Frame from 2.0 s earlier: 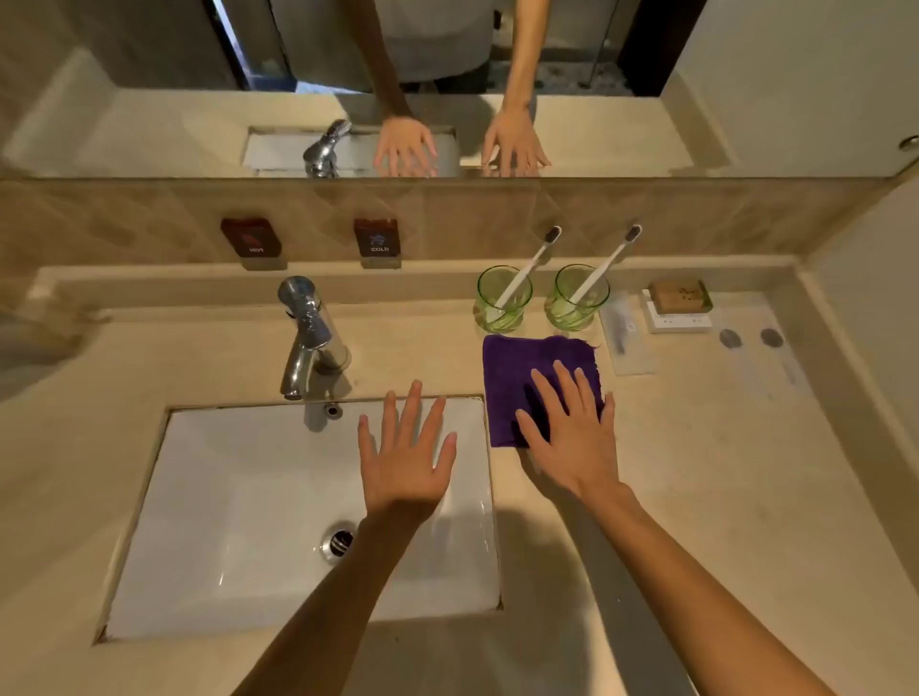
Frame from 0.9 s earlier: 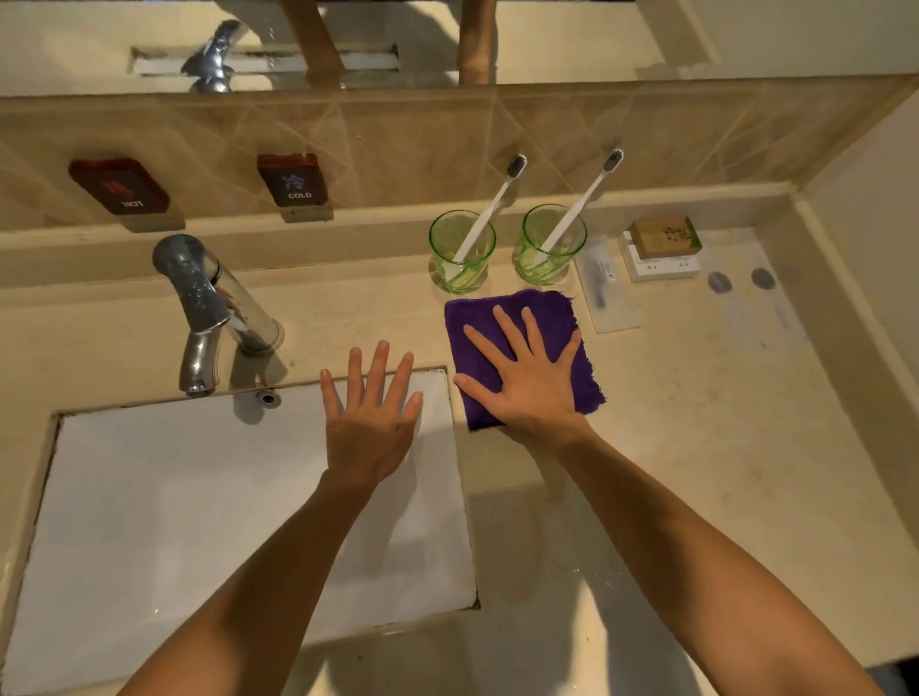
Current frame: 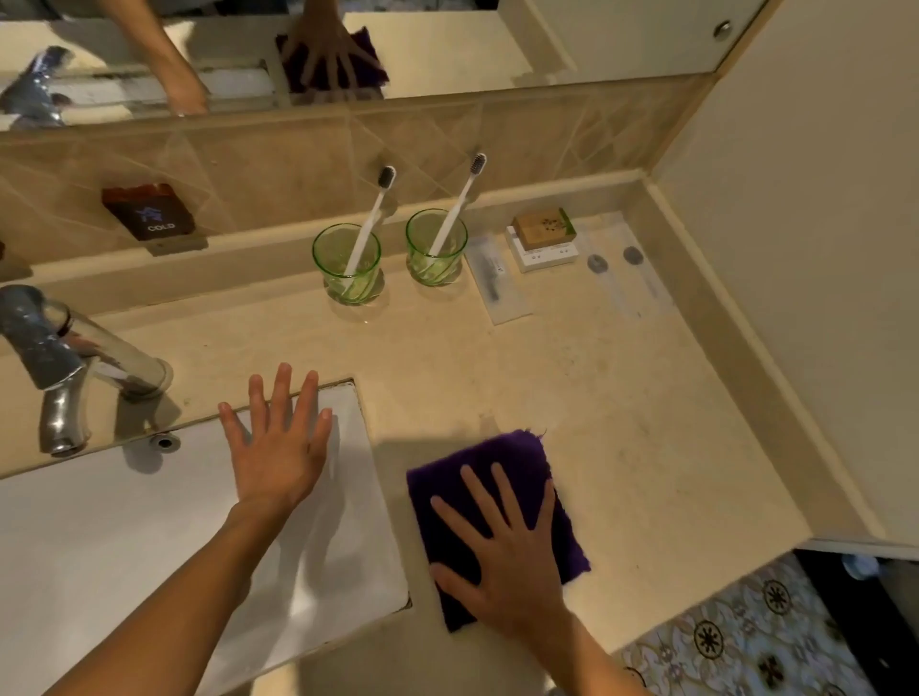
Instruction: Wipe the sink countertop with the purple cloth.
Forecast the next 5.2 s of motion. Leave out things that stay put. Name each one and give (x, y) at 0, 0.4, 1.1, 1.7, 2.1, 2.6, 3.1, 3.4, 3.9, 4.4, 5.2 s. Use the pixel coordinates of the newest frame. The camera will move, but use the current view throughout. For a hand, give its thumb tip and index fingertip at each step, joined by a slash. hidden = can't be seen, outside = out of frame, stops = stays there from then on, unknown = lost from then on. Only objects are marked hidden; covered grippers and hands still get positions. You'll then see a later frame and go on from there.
purple cloth: (492, 524) (494, 537) (459, 391) (609, 495) (536, 559) (465, 385) (462, 451) (484, 534) (632, 603) (460, 680) outside
left hand: (321, 412)/(302, 372) (325, 411)/(304, 372) (317, 412)/(301, 374) (320, 411)/(304, 374) (318, 413)/(304, 376) (316, 410)/(305, 374) (310, 440)/(306, 407) (332, 551)/(328, 506) outside/(294, 636) outside outside
right hand: (431, 568)/(437, 499) (429, 572)/(434, 507) (412, 420)/(415, 369) (551, 516)/(562, 461) (477, 601)/(475, 536) (409, 410)/(415, 361) (406, 475)/(414, 420) (426, 571)/(428, 506) (585, 635)/(580, 568) outside/(398, 649) outside

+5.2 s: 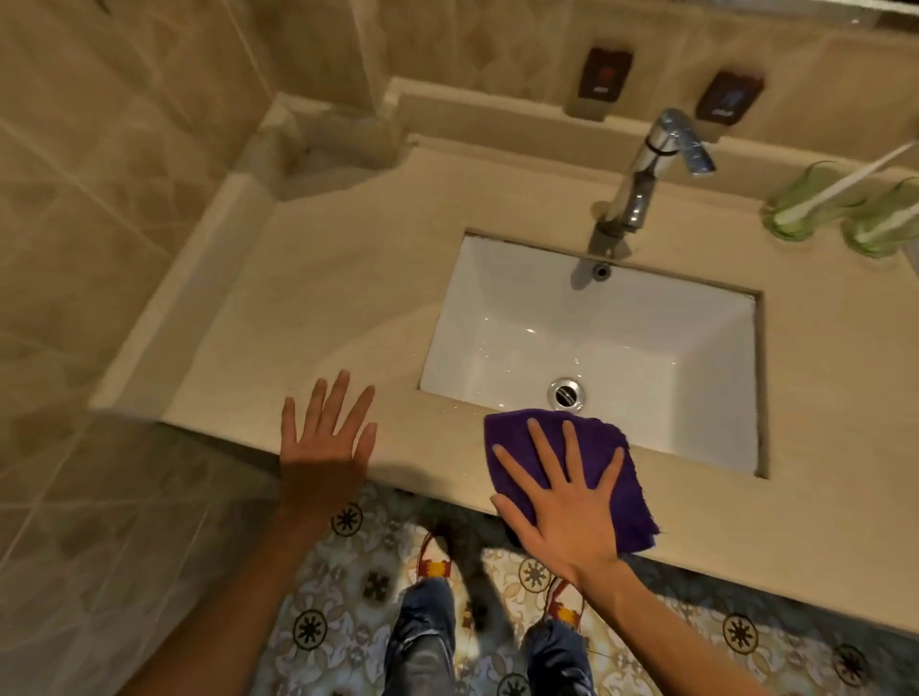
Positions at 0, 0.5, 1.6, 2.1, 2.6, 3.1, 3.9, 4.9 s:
purple cloth: (567, 481) (363, 401) (383, 336) (493, 443) (311, 392) (294, 300) (499, 201) (550, 209)
left hand: (361, 423)/(359, 388) (251, 402)/(247, 369) (236, 400)/(232, 366) (234, 401)/(231, 369) (202, 410)/(199, 377) (218, 391)/(225, 362) (373, 272)/(377, 252) (448, 267)/(449, 255)
right hand: (502, 500)/(504, 451) (303, 425)/(301, 386) (339, 357)/(345, 320) (467, 489)/(455, 441) (265, 450)/(250, 418) (246, 326)/(238, 301) (458, 198)/(461, 176) (514, 213)/(514, 194)

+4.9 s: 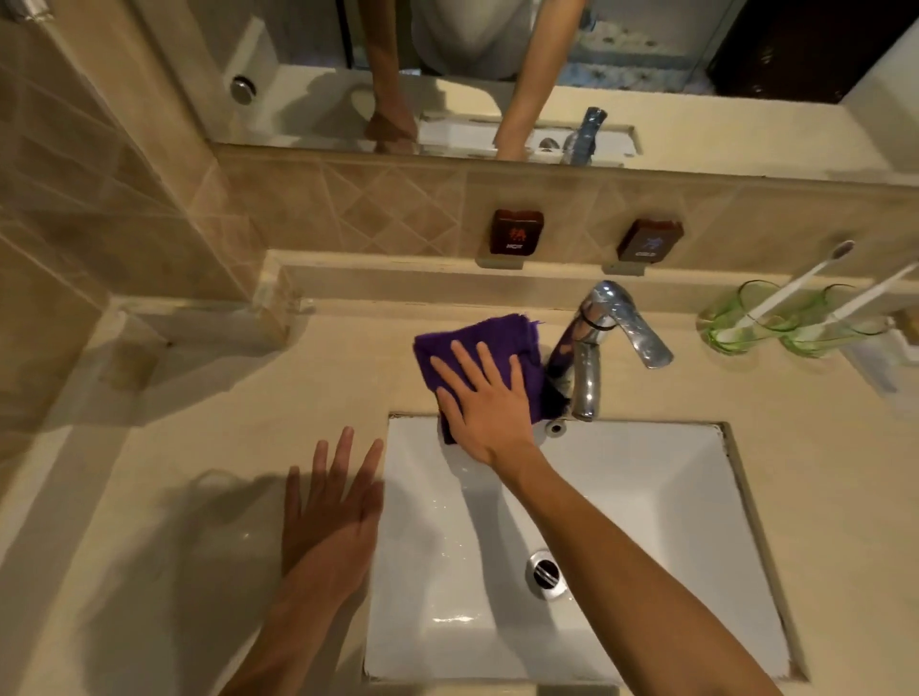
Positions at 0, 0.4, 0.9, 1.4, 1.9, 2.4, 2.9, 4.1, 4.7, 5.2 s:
purple cloth: (484, 375) (599, 422) (676, 390) (643, 369) (721, 407) (821, 480) (818, 467) (820, 500) (842, 553) (859, 557)
left hand: (375, 487)/(374, 453) (407, 482)/(411, 437) (460, 477)/(454, 435) (535, 438)/(514, 436) (535, 442)/(507, 442) (543, 432)/(508, 444) (537, 436)/(515, 423) (556, 438)/(534, 398) (566, 497)/(553, 474) (563, 562)/(543, 498)
right hand: (443, 391)/(439, 360) (578, 447)/(554, 426) (625, 380)/(625, 350) (603, 372)/(596, 340) (694, 414)/(685, 380) (818, 493)/(793, 456) (767, 451)/(768, 411) (773, 501)/(766, 456) (800, 554)/(786, 502) (787, 532)/(771, 507)

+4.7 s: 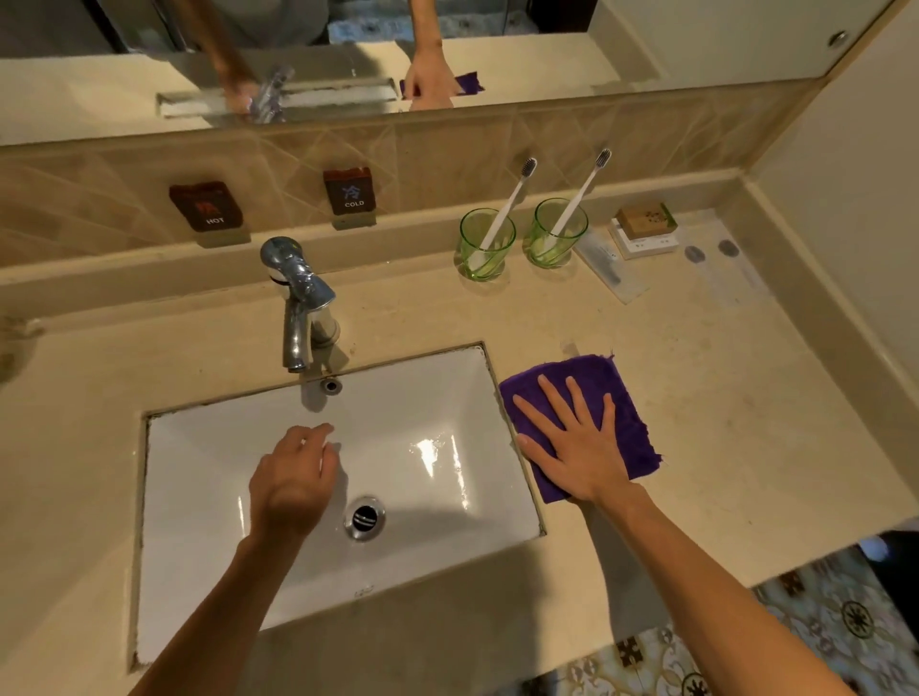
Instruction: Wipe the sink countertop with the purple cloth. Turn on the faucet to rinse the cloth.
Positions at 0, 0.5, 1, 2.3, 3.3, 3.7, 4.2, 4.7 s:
chrome faucet lever handle: (296, 271) (296, 271) (296, 271) (283, 255) stops
left hand: (326, 445)/(324, 428) (282, 503)/(265, 452) (146, 522)/(139, 476) (147, 523)/(135, 475) (148, 517)/(137, 478) (70, 500)/(104, 465) (184, 554)/(171, 486) (418, 537)/(406, 475)
right hand: (526, 436)/(525, 396) (496, 420)/(507, 403) (333, 343)/(325, 356) (311, 260)/(293, 296) (327, 340)/(320, 374) (343, 419)/(338, 423) (345, 495)/(365, 427) (491, 504)/(506, 446)

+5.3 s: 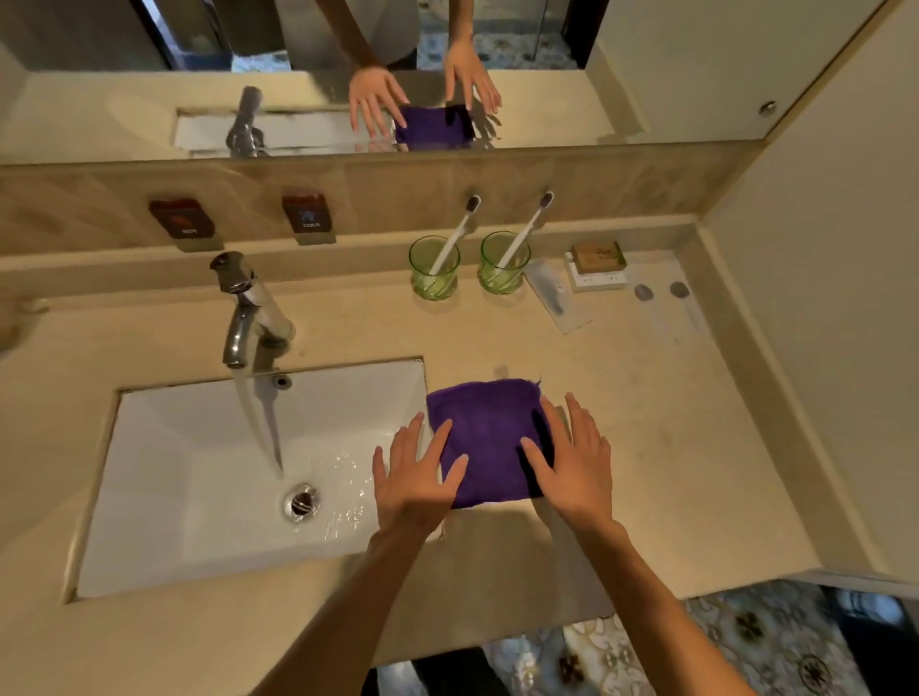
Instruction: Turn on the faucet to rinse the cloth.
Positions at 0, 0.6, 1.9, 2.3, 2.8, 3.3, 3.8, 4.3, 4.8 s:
purple cloth: (491, 441) (492, 440) (464, 434) (332, 450) (248, 431) (252, 435) (249, 458) (270, 454) (255, 441)
left hand: (464, 456)/(448, 423) (460, 449)/(432, 442) (417, 421)/(413, 411) (273, 448)/(243, 422) (214, 431)/(223, 424) (222, 426)/(235, 427) (236, 444)/(270, 443) (233, 432)/(247, 440) (230, 416)/(259, 421)
right hand: (527, 438)/(547, 400) (523, 428)/(549, 440) (508, 413)/(512, 407) (377, 423)/(376, 402) (269, 425)/(295, 400) (262, 410)/(269, 420) (265, 413)/(260, 440) (294, 423)/(292, 419) (285, 421)/(272, 423)

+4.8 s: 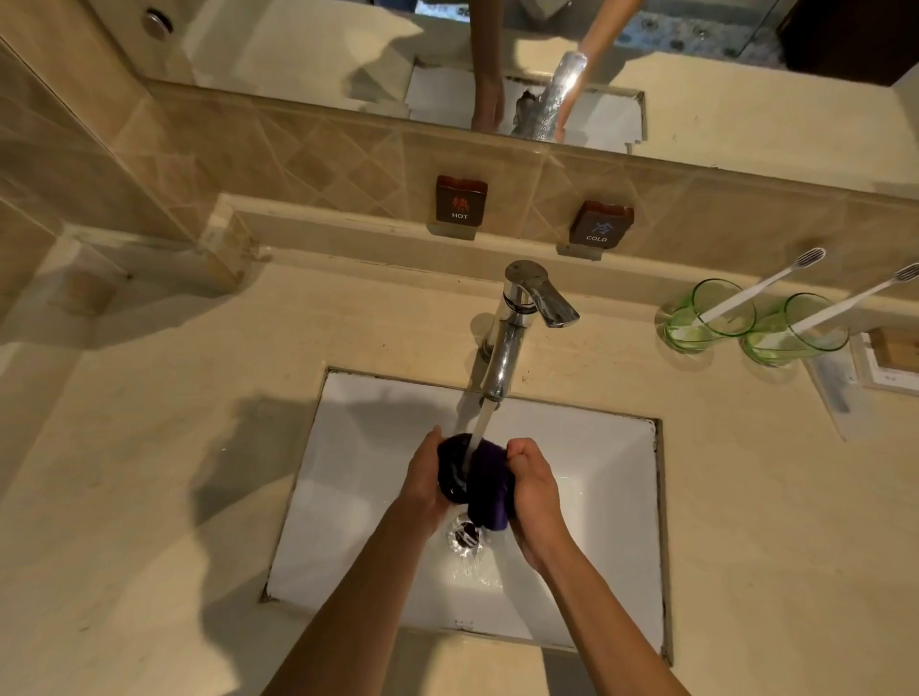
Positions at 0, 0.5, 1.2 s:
left hand: (442, 435)/(478, 452) (427, 454)/(442, 464) (424, 440)/(456, 450)
right hand: (510, 464)/(505, 467) (518, 456)/(504, 452) (495, 429)/(487, 452)

